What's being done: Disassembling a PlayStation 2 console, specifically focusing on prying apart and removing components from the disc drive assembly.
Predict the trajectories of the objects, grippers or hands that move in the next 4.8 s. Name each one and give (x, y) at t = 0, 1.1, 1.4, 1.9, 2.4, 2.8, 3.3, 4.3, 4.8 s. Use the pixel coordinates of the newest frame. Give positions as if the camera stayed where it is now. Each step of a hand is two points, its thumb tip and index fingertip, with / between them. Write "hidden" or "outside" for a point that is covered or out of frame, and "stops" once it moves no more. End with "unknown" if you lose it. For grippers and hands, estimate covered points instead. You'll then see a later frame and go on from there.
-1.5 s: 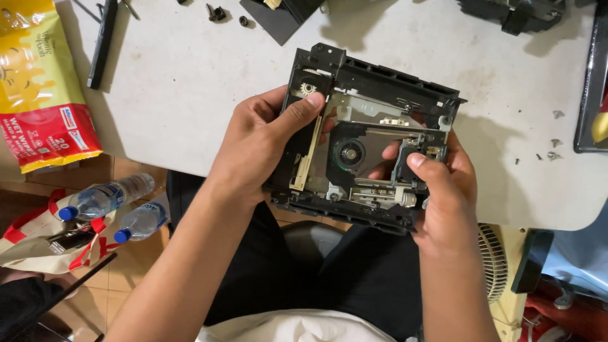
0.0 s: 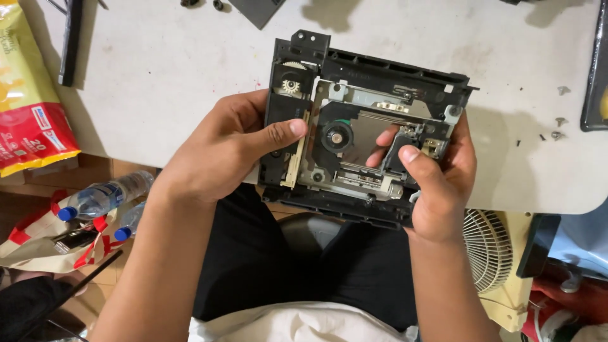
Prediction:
black plastic disc drive frame: (363, 133) (364, 131) (373, 138) (368, 123) (384, 119) (387, 122) (389, 117) (364, 111) (361, 113)
laser pickup and spindle assembly: (378, 150) (398, 157) (412, 166) (411, 147) (419, 142) (413, 139) (412, 134) (378, 140) (371, 133)
left hand: (299, 131)/(312, 117) (288, 126)/(309, 108) (297, 124)/(304, 64) (292, 125)/(303, 72) (300, 176)/(317, 108) (305, 165)/(308, 97) (304, 175)/(317, 106) (299, 157)/(308, 108) (310, 148)/(313, 100)
right hand: (409, 155)/(425, 99) (447, 165)/(432, 123) (485, 187)/(437, 135) (461, 166)/(431, 144) (460, 171)/(448, 123) (457, 174)/(441, 133) (456, 169)/(452, 117) (409, 162)/(427, 96) (409, 153)/(422, 98)

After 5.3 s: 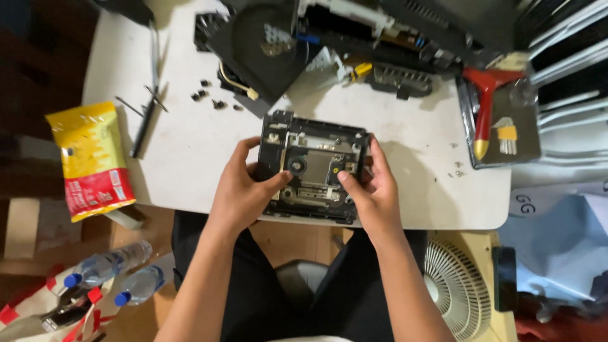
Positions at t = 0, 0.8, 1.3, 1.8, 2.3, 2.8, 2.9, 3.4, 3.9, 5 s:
black plastic disc drive frame: (312, 168) (297, 176) (293, 176) (296, 184) (309, 180) (315, 180) (311, 180) (294, 173) (276, 166) (304, 225)
laser pickup and spindle assembly: (318, 171) (303, 185) (300, 185) (305, 191) (316, 187) (321, 192) (325, 189) (344, 184) (438, 181) (355, 167)
left hand: (289, 177)/(264, 141) (266, 168)/(252, 153) (261, 167)/(244, 138) (235, 159)/(256, 139) (241, 160)/(265, 155) (263, 180)/(273, 159) (263, 183)/(269, 159) (239, 176)/(242, 153) (190, 176)/(211, 148) (316, 328)/(335, 317)
right hand: (338, 175)/(368, 136) (330, 178)/(346, 134) (341, 172)/(349, 132) (360, 202)/(369, 139) (380, 213)/(404, 146) (299, 205)/(319, 164) (296, 197)/(319, 167) (345, 200)/(336, 184) (469, 171)/(461, 147) (386, 193)/(354, 186)

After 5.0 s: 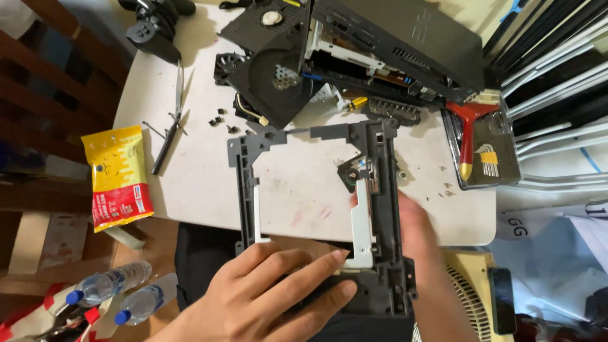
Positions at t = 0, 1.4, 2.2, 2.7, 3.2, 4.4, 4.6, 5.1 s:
black plastic disc drive frame: (321, 220) (337, 217) (335, 214) (336, 213) (333, 211) (328, 217) (324, 218) (331, 231)
left hand: (335, 293)/(351, 281) (292, 270)/(283, 208) (298, 257)/(285, 201) (294, 254)/(285, 201) (302, 251)/(287, 203) (275, 221)/(282, 217) (268, 216)/(283, 209) (266, 223)/(285, 211)
right hand: (388, 199)/(360, 195) (379, 274)/(385, 210) (374, 256)/(373, 205) (369, 254)/(374, 206) (367, 255)/(370, 200) (380, 253)/(367, 226) (376, 250)/(361, 218) (383, 283)/(366, 227)

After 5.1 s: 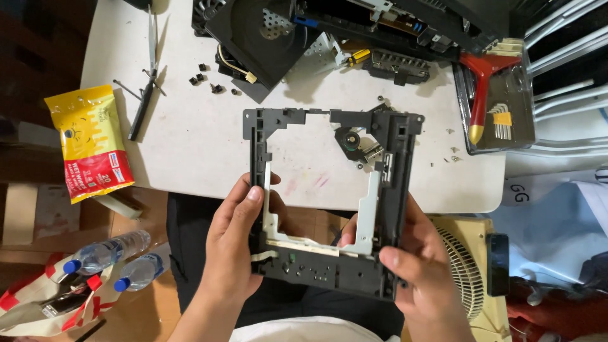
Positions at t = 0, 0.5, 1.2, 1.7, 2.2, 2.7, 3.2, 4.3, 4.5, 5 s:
black plastic disc drive frame: (329, 201) (331, 216) (338, 211) (316, 140) (274, 150) (292, 146) (309, 172) (291, 142) (285, 139) (280, 143)
left hand: (255, 193)/(277, 178) (251, 230)/(261, 206) (288, 235)/(273, 187) (272, 150)/(269, 120) (221, 160)/(227, 127) (240, 151)/(243, 119) (247, 175)/(255, 143) (236, 128)/(241, 117) (220, 130)/(231, 113) (241, 127)/(239, 110)
right hand: (386, 259)/(369, 196) (379, 276)/(380, 206) (381, 262)/(386, 191) (347, 165)/(368, 127) (317, 190)/(338, 126) (331, 177)/(352, 126) (351, 168)/(360, 143) (334, 158)/(340, 138) (333, 152)/(339, 136) (324, 167)/(327, 144)

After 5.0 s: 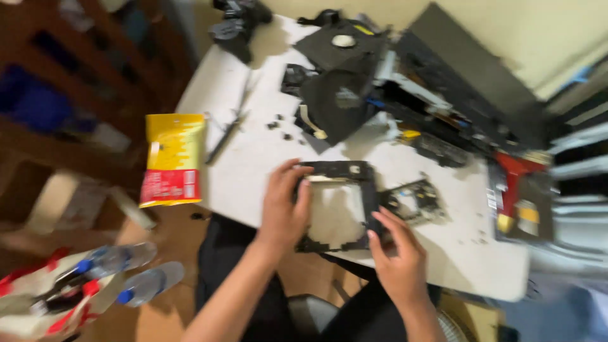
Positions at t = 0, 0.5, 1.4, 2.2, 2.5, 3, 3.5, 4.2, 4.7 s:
black plastic disc drive frame: (336, 206) (334, 221) (339, 216) (344, 221) (344, 224) stops
laser pickup and spindle assembly: (413, 202) (413, 202) (397, 215) (353, 226) (352, 229) (353, 231) (351, 232) (407, 214) (353, 223)
left hand: (307, 186)/(309, 171) (308, 183)/(307, 194) (299, 183)/(301, 195) (304, 188)/(304, 200) (305, 188)/(308, 199) (307, 191)/(307, 204) (307, 191)/(307, 204) (369, 246)/(357, 203) (359, 197)/(352, 183)
right hand: (370, 236)/(377, 216) (398, 233)/(403, 221) (393, 238)/(383, 219) (346, 244)/(343, 227) (369, 260)/(376, 232) (354, 258)/(355, 239) (353, 247)/(358, 227) (413, 211)/(415, 221) (432, 255)/(423, 252)

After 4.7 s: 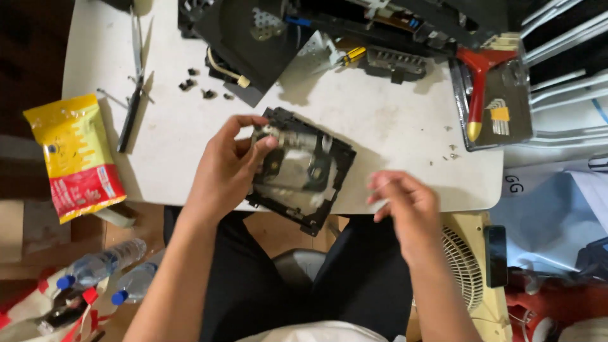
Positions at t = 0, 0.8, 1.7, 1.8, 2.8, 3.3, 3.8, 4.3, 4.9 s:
laser pickup and spindle assembly: (295, 166) (330, 174) (304, 165) (304, 165) (310, 166) (309, 166) (300, 166) (295, 170) (295, 170)
black disc tray: (255, 32) (255, 32) (255, 32) (255, 32) (248, 27) (226, 43) (167, 117) (214, 161) (228, 165)
left hand: (281, 137)/(274, 122) (307, 171)/(296, 150) (278, 181)/(257, 137) (279, 180)/(257, 138) (224, 33)/(200, 30) (173, 35)/(182, 41) (97, 126)/(88, 123) (164, 145)/(134, 128) (189, 146)/(160, 130)
right hand: (383, 177)/(375, 176) (343, 194)/(351, 174) (326, 181)/(334, 163) (325, 180)/(335, 163) (331, 175)/(333, 151) (328, 179)/(332, 150) (327, 172)/(331, 153) (321, 235)/(346, 153) (319, 215)/(334, 157)

